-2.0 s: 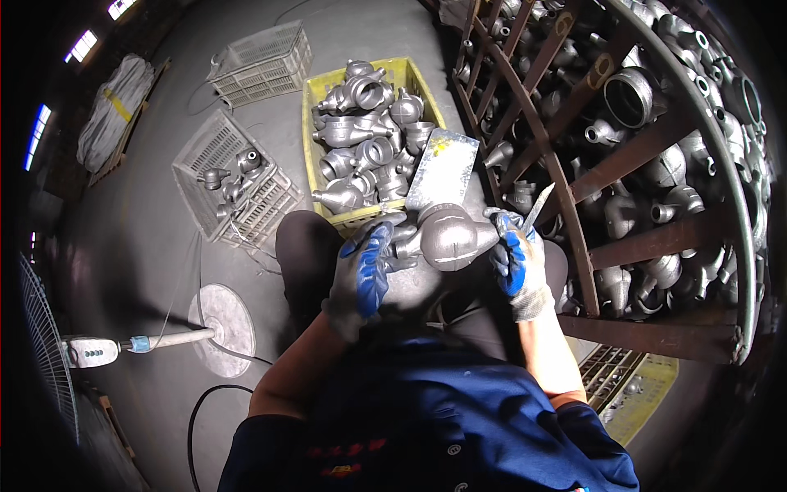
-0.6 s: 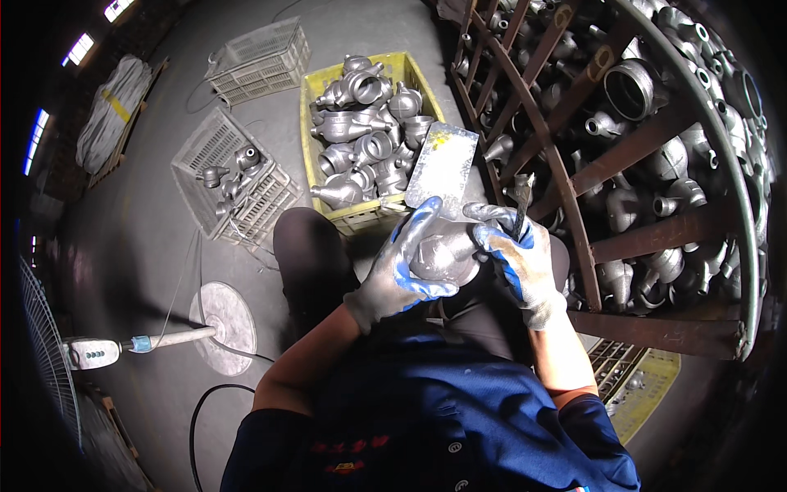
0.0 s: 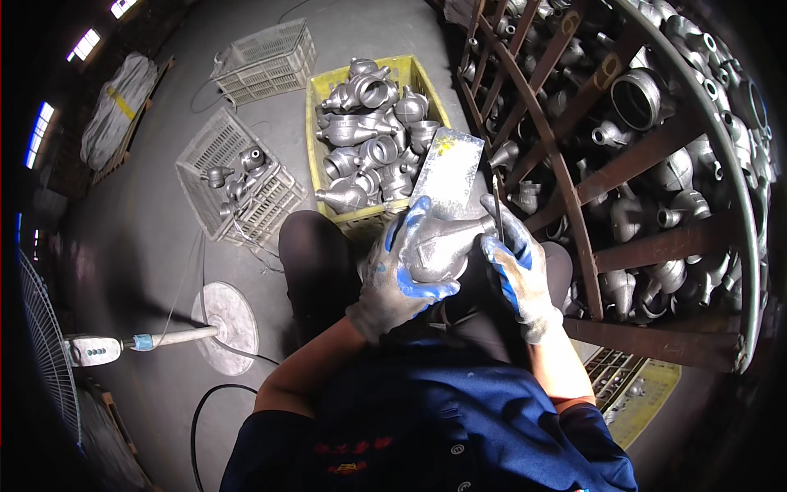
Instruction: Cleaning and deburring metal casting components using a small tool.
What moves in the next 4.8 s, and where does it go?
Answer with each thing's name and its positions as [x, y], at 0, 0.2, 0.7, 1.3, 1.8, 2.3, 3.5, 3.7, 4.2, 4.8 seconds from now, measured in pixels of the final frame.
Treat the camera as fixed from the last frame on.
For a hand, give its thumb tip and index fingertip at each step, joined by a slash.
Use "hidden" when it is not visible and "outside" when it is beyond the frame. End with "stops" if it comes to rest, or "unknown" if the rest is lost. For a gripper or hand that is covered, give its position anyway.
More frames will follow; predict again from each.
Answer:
small deburring knife: [498, 212] [492, 220] [464, 257] [466, 261] [462, 262] [462, 257] [467, 261] [461, 264] [467, 260] [458, 271]
left hand: [454, 288]/[421, 208] [446, 279]/[409, 202] [438, 273]/[404, 201] [436, 275]/[414, 204] [443, 277]/[417, 207] [439, 270]/[417, 203] [440, 276]/[422, 210] [438, 275]/[420, 209] [442, 282]/[415, 205] [437, 279]/[426, 211]
right hand: [485, 243]/[489, 204] [499, 257]/[500, 220] [480, 290]/[476, 261] [487, 295]/[481, 275] [484, 297]/[475, 269] stops

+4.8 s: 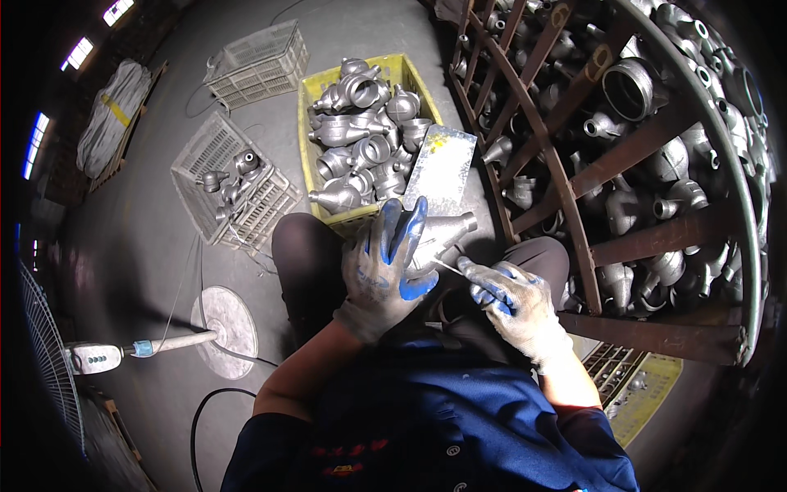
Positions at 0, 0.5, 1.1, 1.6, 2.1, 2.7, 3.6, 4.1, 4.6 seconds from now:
silver metal valve casting: [427, 241] [445, 250] [444, 263] [451, 267] [459, 272] [461, 270] [463, 269] [445, 255] [431, 249]
small deburring knife: [451, 268] [496, 216] [527, 225] [523, 240] [539, 236] [541, 235] [547, 223] [541, 218] [506, 232]
left hand: [431, 277]/[417, 208] [446, 286]/[430, 218] [451, 303]/[436, 220] [444, 280]/[453, 226] [441, 273]/[454, 237] [444, 278]/[455, 240] [464, 313]/[445, 223] [456, 304]/[424, 217] [446, 292]/[405, 211]
right hand: [483, 291]/[473, 265] [446, 254]/[490, 204] [479, 256]/[484, 212] [477, 264]/[479, 240] [486, 262]/[488, 239] [490, 259]/[489, 238] [504, 246]/[495, 220] [507, 249]/[510, 208] [505, 264]/[512, 221]

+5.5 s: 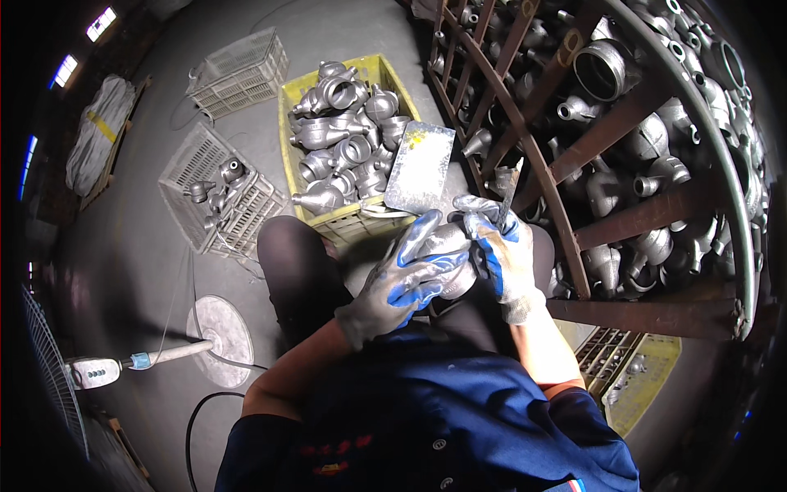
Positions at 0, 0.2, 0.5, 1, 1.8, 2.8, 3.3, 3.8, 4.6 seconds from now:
silver metal valve casting: [448, 256] [442, 250] [433, 247] [430, 244] [425, 240] [435, 263] [409, 241] stops
small deburring knife: [509, 197] [519, 194] [502, 208] [498, 208] [500, 230] [507, 206] [455, 268] [453, 260] [449, 250]
left hand: [436, 293]/[445, 257] [410, 263]/[415, 230] [375, 240]/[392, 227] [382, 240]/[392, 218] [386, 231]/[399, 227] [411, 266]/[415, 233] [383, 241]/[389, 224] [389, 256]/[390, 231] [389, 261]/[386, 233]
right hand: [473, 220]/[466, 209] [484, 209]/[471, 203] [476, 217]/[471, 223] [477, 223]/[469, 226] [466, 250]/[467, 225] [482, 235]/[470, 218] [482, 294]/[457, 279] [476, 281]/[455, 261] [483, 287]/[468, 254]

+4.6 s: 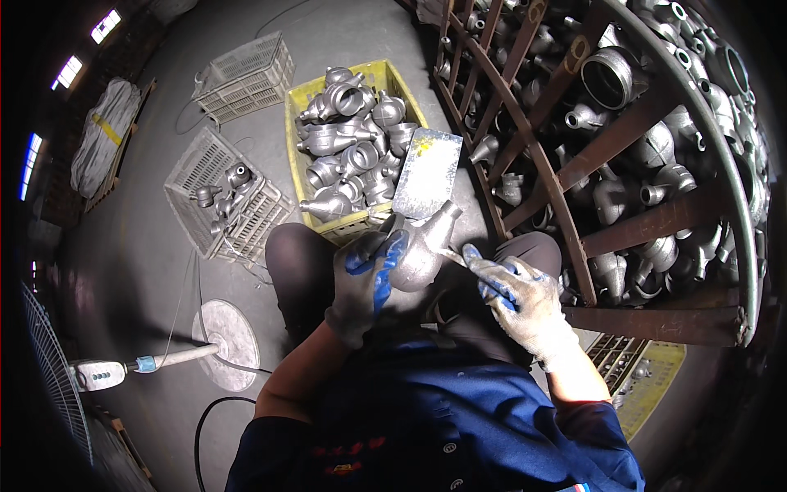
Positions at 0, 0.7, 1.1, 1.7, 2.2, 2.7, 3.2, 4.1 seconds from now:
silver metal valve casting: [417, 253] [422, 254] [429, 257] [441, 265] [438, 263] [452, 257] [459, 241] [448, 244]
small deburring knife: [457, 258] [463, 254] [513, 227] [496, 222] [499, 224] [515, 210] [536, 202] hidden
left hand: [397, 269]/[394, 242] [401, 251]/[406, 246] [399, 263]/[409, 243] [415, 260]/[423, 251] [396, 254]/[411, 228] [458, 257]/[445, 204] [402, 261]/[415, 234] [402, 260]/[404, 230]
right hand: [491, 295]/[476, 263] [499, 291]/[481, 262] [486, 261]/[489, 221] [458, 262]/[461, 238] [474, 271]/[468, 233] [478, 234]/[474, 230] [508, 211]/[501, 223] [495, 256]/[496, 230]

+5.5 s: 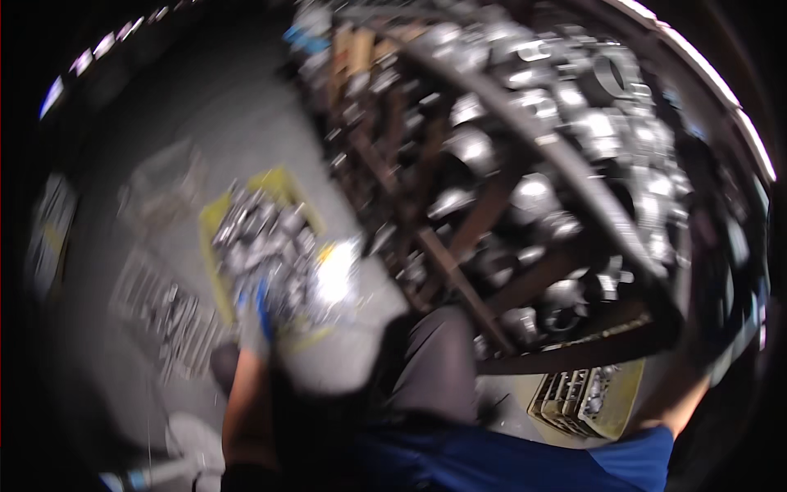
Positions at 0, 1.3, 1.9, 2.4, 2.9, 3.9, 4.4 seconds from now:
small deburring knife: hidden [442, 317] [445, 317] [443, 319] [372, 269] [390, 300] [385, 304]
silver metal valve casting: [250, 218] [250, 218] [252, 222] [253, 234] [297, 316] [338, 344] [325, 349]
left hand: [272, 288]/[279, 273] [306, 298]/[304, 299] [251, 233]/[232, 222] [246, 232]/[240, 224] [267, 293]/[285, 286] [292, 354]/[293, 331] [279, 355]/[280, 326]
right hand: [705, 260]/[690, 226] [439, 332]/[435, 320] [443, 331]/[434, 325] [440, 332]/[435, 322] [359, 307]/[358, 279] [379, 314]/[376, 322] [371, 322]/[369, 337]

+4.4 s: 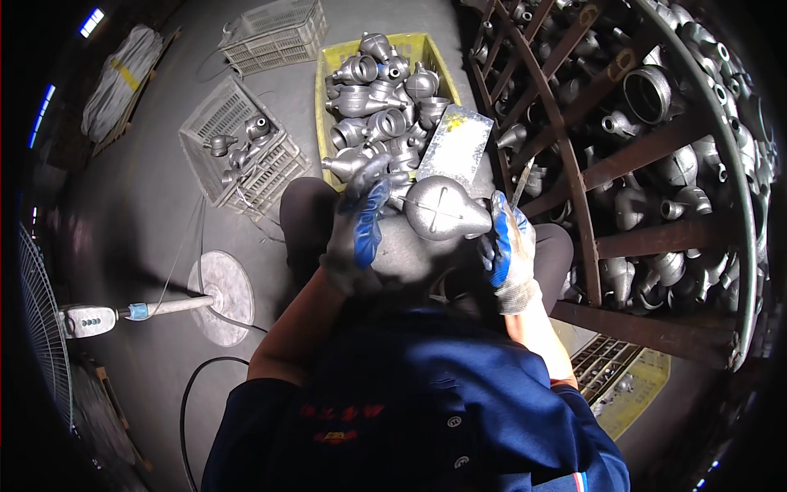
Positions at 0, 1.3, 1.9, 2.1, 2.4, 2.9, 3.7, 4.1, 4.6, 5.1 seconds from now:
small deburring knife: [520, 186] [454, 229] [453, 235] [454, 241] [454, 242] [466, 226] [471, 207] [506, 220] [514, 219] [517, 215]
silver metal valve casting: [438, 208] [417, 220] [417, 223] [417, 224] [419, 224] [422, 226] [437, 228] [432, 212] [455, 210] [455, 215]
left hand: [385, 195]/[396, 165] [374, 183]/[405, 167] [382, 193]/[409, 174] [383, 194]/[407, 176] [397, 194]/[415, 175] [410, 204]/[426, 181] [441, 217]/[445, 185] [426, 203]/[426, 175] [431, 188]/[446, 159] [431, 200]/[433, 170]
right hand: [497, 199]/[488, 215] [487, 271]/[473, 246] [491, 273]/[476, 251] [495, 274]/[479, 252] [494, 275]/[478, 255] [500, 262]/[491, 234] [456, 233]/[462, 199] [486, 245]/[478, 235] [498, 246]/[490, 224] [511, 231]/[492, 230]

